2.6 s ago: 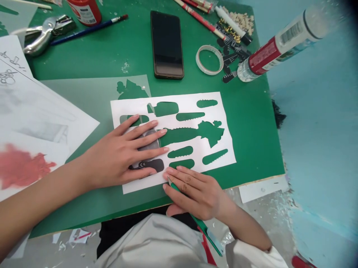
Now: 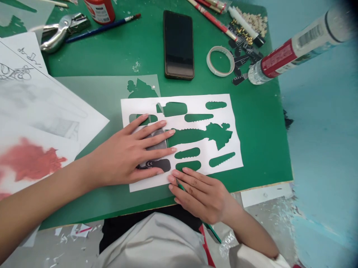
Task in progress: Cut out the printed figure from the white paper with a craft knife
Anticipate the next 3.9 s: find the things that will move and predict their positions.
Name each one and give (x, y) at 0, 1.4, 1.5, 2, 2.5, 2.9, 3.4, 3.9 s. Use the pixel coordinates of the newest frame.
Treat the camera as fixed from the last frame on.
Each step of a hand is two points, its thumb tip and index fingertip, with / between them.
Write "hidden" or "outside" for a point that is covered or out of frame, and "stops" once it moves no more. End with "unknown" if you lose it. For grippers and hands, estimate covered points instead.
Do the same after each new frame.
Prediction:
green craft knife: (200, 214) (185, 190) (187, 194) (199, 213) (232, 240) (221, 185) (203, 170) (202, 173)
left hand: (162, 171)/(176, 151) (165, 165)/(175, 135) (166, 167)/(175, 135) (159, 170)/(174, 161) (156, 169)/(171, 165) (156, 178)/(171, 165) (155, 186)/(172, 162) (156, 185)/(170, 161)
right hand: (176, 199)/(170, 186) (176, 199)/(169, 187) (176, 199)/(169, 187) (173, 201)/(170, 185) (213, 242)/(176, 196) (193, 176)/(196, 187) (166, 171)/(181, 175) (165, 171)/(179, 177)

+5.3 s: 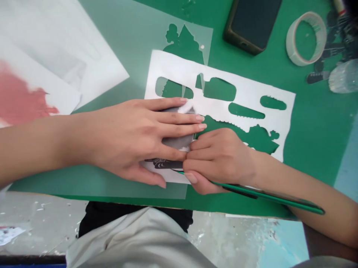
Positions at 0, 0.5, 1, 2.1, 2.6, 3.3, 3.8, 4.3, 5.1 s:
green craft knife: (246, 191) (244, 199) (240, 194) (240, 190) (240, 189) (241, 188) (242, 186) (244, 186) (249, 186)
right hand: (183, 170)/(194, 173) (183, 171)/(197, 173) (183, 177)/(195, 171) (187, 178)/(201, 170) (188, 178)/(203, 171) (192, 179)/(205, 171) (193, 180)/(206, 170) (194, 179)/(209, 170) (197, 180)/(214, 172)

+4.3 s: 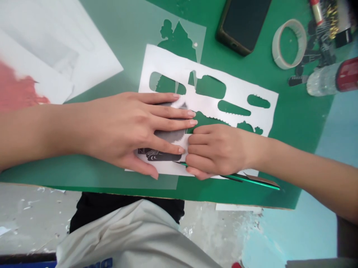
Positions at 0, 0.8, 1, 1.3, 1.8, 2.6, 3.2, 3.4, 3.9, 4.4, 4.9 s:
green craft knife: (228, 176) (233, 176) (234, 175) (234, 175) (237, 174) (238, 167) (238, 167) (279, 189) (317, 202) (277, 204) (272, 188)
right hand: (185, 170)/(199, 163) (188, 171)/(204, 164) (188, 172)/(206, 165) (188, 172)/(206, 164) (190, 173)/(208, 163) (192, 172)/(208, 160) (194, 173)/(209, 160) (214, 197)/(224, 178) (284, 160)/(280, 142) (281, 168)/(266, 178) (280, 158)/(264, 162)

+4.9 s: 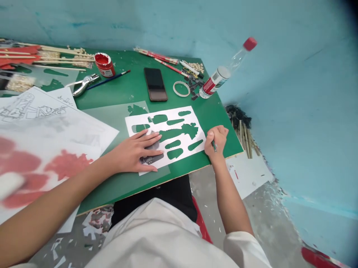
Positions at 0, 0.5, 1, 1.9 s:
green craft knife: (214, 146) (217, 142) (222, 144) (223, 145)
right hand: (205, 131)/(207, 137) (205, 129)/(208, 131) (208, 130)/(211, 130) (216, 130)/(214, 136)

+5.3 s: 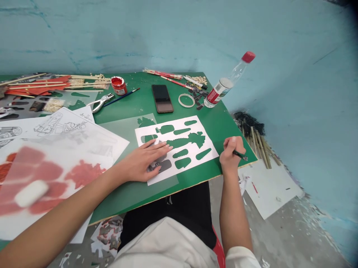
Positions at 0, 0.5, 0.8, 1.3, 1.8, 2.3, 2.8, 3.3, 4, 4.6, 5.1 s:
green craft knife: hidden (236, 153) (226, 151) (181, 206) (175, 200) (173, 198) (173, 199) (180, 200) (179, 192) stops
left hand: (159, 167)/(173, 149) (160, 166)/(170, 162) (160, 166)/(169, 163) (161, 167)/(168, 162) (161, 162)/(166, 152) (101, 136)/(115, 134) (121, 147)/(138, 143) (145, 179)/(162, 169) stops

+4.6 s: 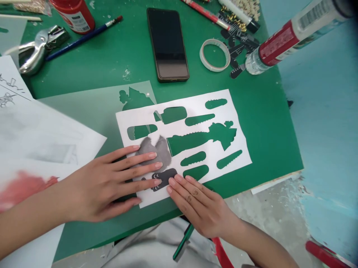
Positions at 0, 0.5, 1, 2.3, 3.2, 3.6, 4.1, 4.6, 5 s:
green craft knife: (187, 234) (187, 234) (186, 234) (181, 229) (198, 251) (199, 253) (194, 248) stops
left hand: (141, 200)/(162, 182) (138, 197)/(160, 183) (138, 196)/(158, 184) (145, 188)/(176, 184) (147, 190)/(172, 178) (148, 191)/(174, 181) stops
right hand: (184, 208)/(168, 188) (184, 208)/(168, 188) (182, 206)/(168, 188) (187, 198)/(167, 188) (183, 211)/(176, 202) (186, 215)/(176, 203) (181, 212)/(176, 203) stops

